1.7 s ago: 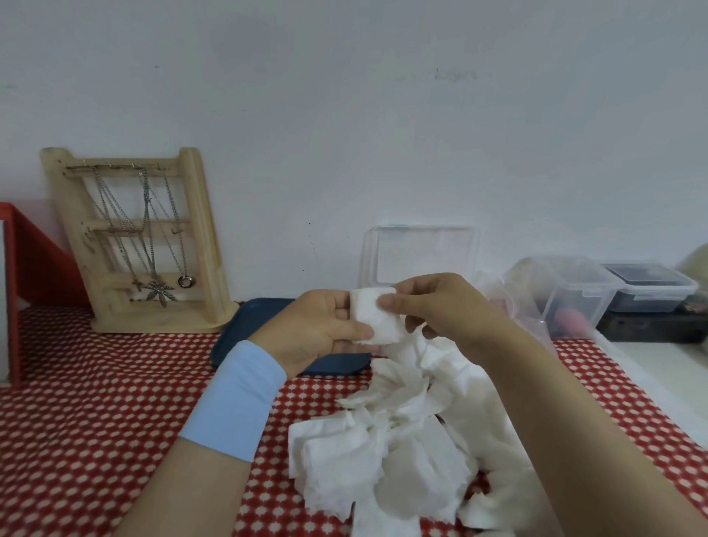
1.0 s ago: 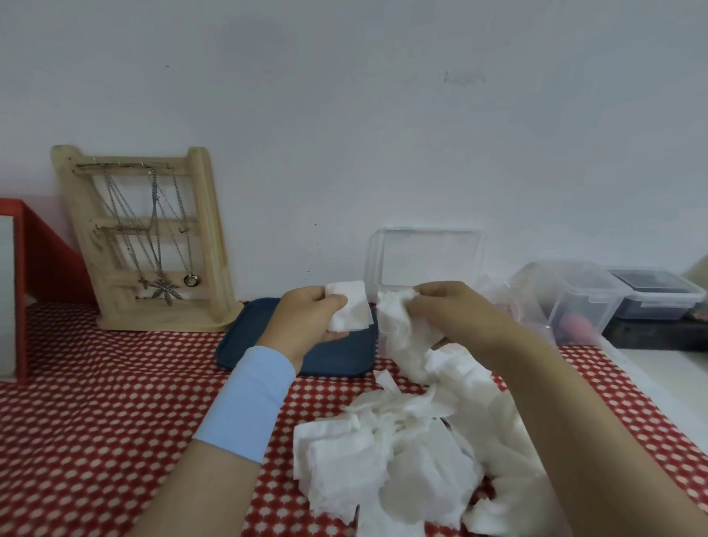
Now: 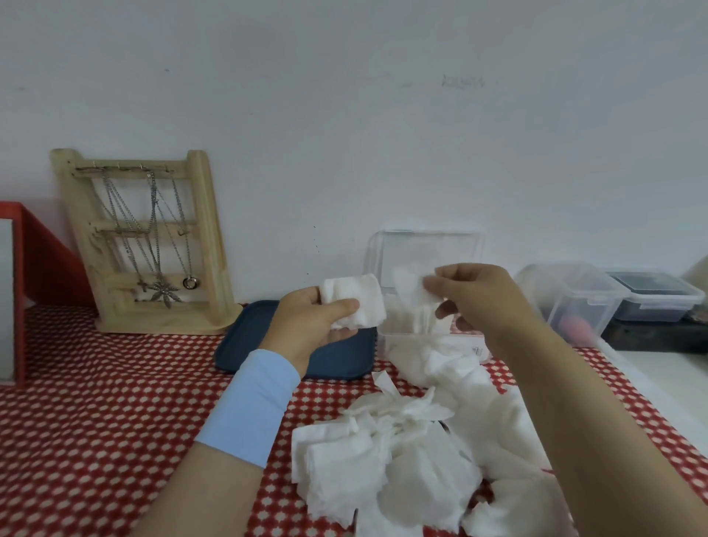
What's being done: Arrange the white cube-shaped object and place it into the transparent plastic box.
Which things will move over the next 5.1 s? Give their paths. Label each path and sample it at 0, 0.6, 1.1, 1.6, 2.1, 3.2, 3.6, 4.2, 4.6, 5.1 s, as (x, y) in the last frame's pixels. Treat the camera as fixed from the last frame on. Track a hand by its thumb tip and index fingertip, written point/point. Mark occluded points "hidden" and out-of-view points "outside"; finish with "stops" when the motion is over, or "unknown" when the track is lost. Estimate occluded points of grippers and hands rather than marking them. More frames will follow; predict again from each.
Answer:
stack of white cotton pads: (355, 301) (375, 300) (366, 310) (381, 309) (360, 308) (385, 312) (389, 310) (376, 310) (369, 309) (376, 307)
thin white cotton pad: (413, 286) (392, 297) (408, 288) (386, 307) hidden hidden hidden hidden hidden hidden
white cotton pad: hidden hidden hidden hidden hidden hidden hidden hidden (396, 367) (380, 302)
left hand: (358, 303)/(352, 295) (363, 290)/(375, 294) (358, 301)/(365, 303) (370, 290)/(386, 297) (357, 311)/(356, 303) (373, 301)/(388, 305) (369, 273)/(391, 303) (370, 334)/(371, 309) (362, 306)/(366, 302) (371, 304)/(378, 303)
right hand: (424, 281)/(427, 281) (396, 292)/(402, 296) (417, 282)/(426, 289) (392, 303)/(400, 308) (415, 385)/(442, 373) (392, 303)/(402, 309) (391, 301)/(399, 292) (415, 330)/(405, 314) (405, 354)/(404, 356) (393, 307)/(397, 317)

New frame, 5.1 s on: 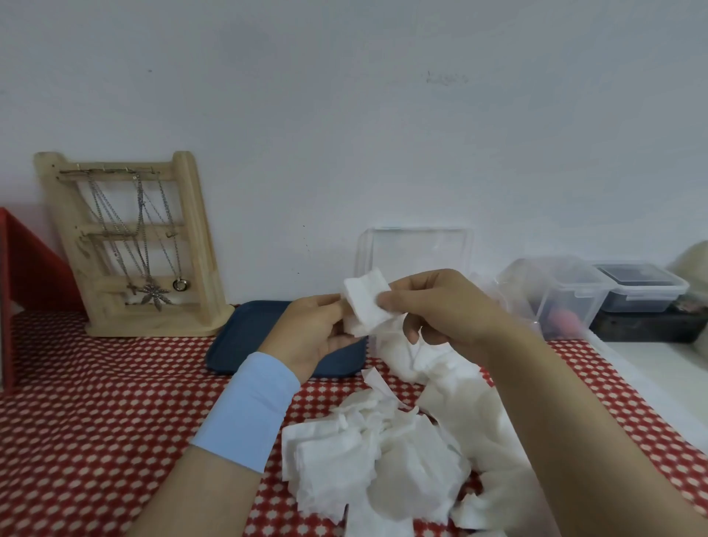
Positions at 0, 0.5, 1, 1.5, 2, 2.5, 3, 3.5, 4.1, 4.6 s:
stack of white cotton pads: (365, 304) (373, 303) (374, 300) (425, 271) (469, 274) (461, 307) (445, 307) stops
stack of white cotton pads: hidden hidden hidden hidden hidden hidden hidden hidden (434, 359) (401, 319)
left hand: (360, 301)/(368, 301) (356, 296)/(370, 297) (368, 307)/(371, 293) (409, 273)/(394, 253) (446, 304)/(440, 313) (429, 307)/(423, 295) (432, 320)/(422, 289) (427, 314)/(417, 275) (426, 355)/(426, 344) (387, 313)/(395, 314)
right hand: (381, 304)/(385, 314) (384, 300)/(392, 302) (385, 298)/(374, 285) (418, 271)/(414, 271) (469, 279)/(478, 283) (454, 294)/(467, 290) (453, 299)/(451, 305) (445, 303)/(433, 287) (454, 363)/(443, 349) (406, 316)/(418, 330)

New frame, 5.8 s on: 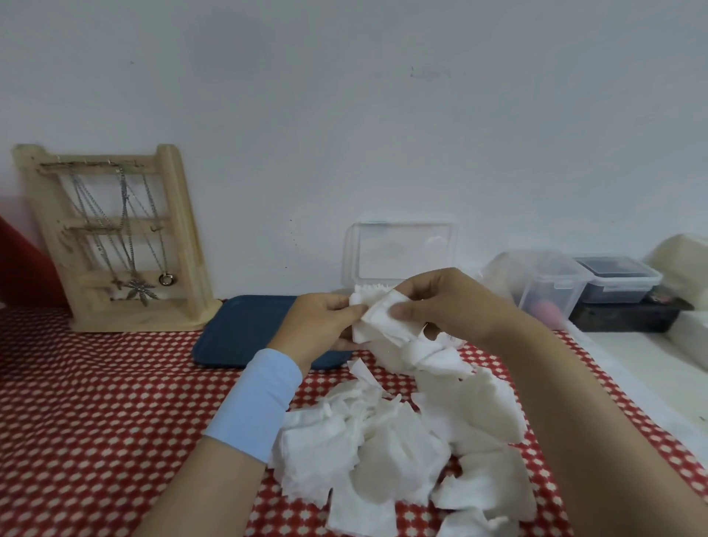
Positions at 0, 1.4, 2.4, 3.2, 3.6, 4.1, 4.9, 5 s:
stack of white cotton pads: (379, 316) (332, 302) (354, 306) (373, 311) (374, 310) (331, 298) (370, 305) (372, 310)
left hand: (366, 307)/(374, 305) (335, 308)/(334, 293) (363, 313)/(360, 296) (363, 299)/(375, 305) (372, 322)/(375, 303) (332, 306)/(330, 292) (358, 299)/(366, 302) (360, 301)/(372, 301)
right hand: (394, 314)/(389, 313) (353, 319)/(387, 345) (375, 301)/(375, 303) (373, 304)/(386, 302) (378, 291)/(385, 279) (336, 409)/(321, 388) (384, 285)/(377, 285) (378, 291)/(374, 288)

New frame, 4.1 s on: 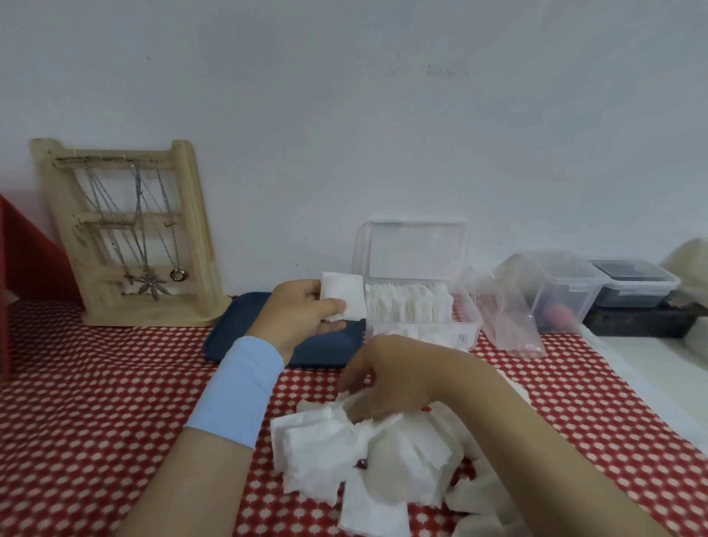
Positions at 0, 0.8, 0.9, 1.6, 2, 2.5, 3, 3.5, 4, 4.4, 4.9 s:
stack of white cotton pads: (343, 297) (383, 304) (385, 309) (393, 310) (396, 309) (464, 254) (460, 280) (444, 306) (446, 300) stops
left hand: (344, 304)/(343, 291) (371, 298)/(379, 301) (373, 300)/(384, 301) (376, 287)/(392, 299) (396, 329)/(393, 299) (437, 269)/(445, 264) (438, 304)/(439, 294) (434, 307)/(430, 276) (414, 308)/(413, 271) (414, 306)/(418, 284) (357, 430)/(351, 388)
right hand: (347, 408)/(332, 387) (398, 284)/(390, 284) (392, 291)/(388, 287) (394, 293)/(398, 276) (396, 316)/(391, 317) (470, 248)/(473, 256) (471, 275)/(479, 282) (445, 290)/(454, 288) (458, 270)/(460, 285) (436, 296)/(421, 274) (359, 399)/(349, 379)

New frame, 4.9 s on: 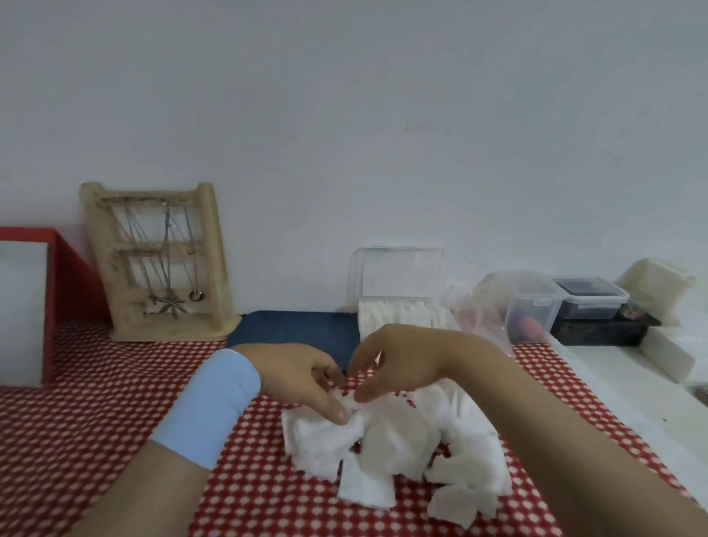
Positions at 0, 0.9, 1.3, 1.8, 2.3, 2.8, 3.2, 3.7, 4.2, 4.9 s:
stack of white cotton pads: hidden (334, 385) (338, 363) (338, 312) (362, 311) (373, 302) (364, 306) (339, 307) (359, 305) (372, 304)
white cotton pad: hidden hidden (355, 384) (384, 335) (384, 291) (375, 300) hidden hidden hidden hidden
white cotton pad: hidden hidden hidden (352, 382) (352, 382) (352, 382) (352, 382) (344, 375) (368, 309) (372, 304)
left hand: (352, 416)/(347, 386) (356, 367)/(356, 363) (348, 349)/(349, 352) (330, 299)/(337, 300) (358, 306)/(363, 302) (360, 294)/(374, 296) (363, 311)/(363, 298) (336, 303)/(338, 296) (349, 293)/(359, 295) (364, 284)/(375, 293)
right hand: (353, 392)/(345, 378) (387, 341)/(364, 340) (368, 367)/(356, 359) (388, 320)/(377, 315) (385, 294)/(387, 298) (372, 303)/(396, 308) (370, 305)/(370, 305) (347, 370)/(352, 361) (373, 310)/(377, 317) (374, 302)/(381, 297)

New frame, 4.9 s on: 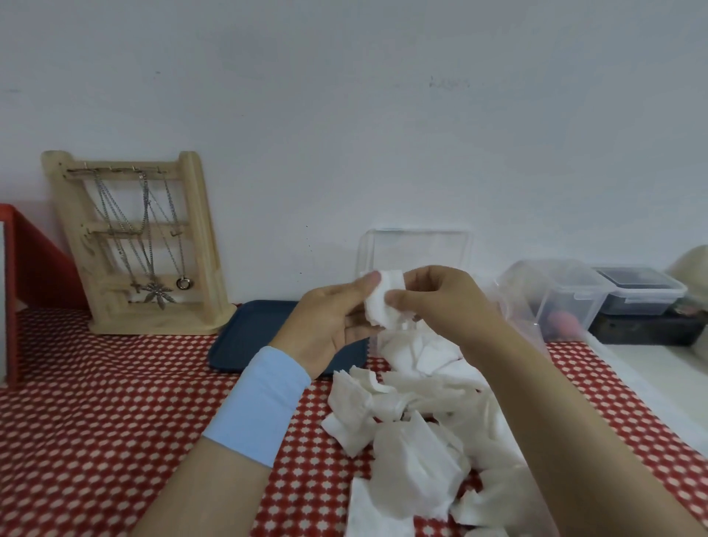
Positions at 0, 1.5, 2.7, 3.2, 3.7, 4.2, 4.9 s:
stack of white cotton pads: (386, 299) (388, 312) (347, 305) (354, 304) (355, 288) (354, 300) (379, 302)
thin white cotton pad: hidden hidden (395, 353) (385, 301) (395, 314) (403, 305) (385, 300)
left hand: (378, 275)/(390, 286) (390, 309)/(397, 307) (346, 307)/(351, 296) (356, 305)/(360, 293) (385, 306)/(373, 289) (353, 293)/(360, 291) (367, 292)/(382, 294)
right hand: (389, 296)/(397, 290) (388, 294)/(398, 280) (425, 333)/(392, 344) (399, 306)/(377, 283) (371, 300)/(384, 301) (404, 286)/(406, 300) (383, 287)/(408, 300)

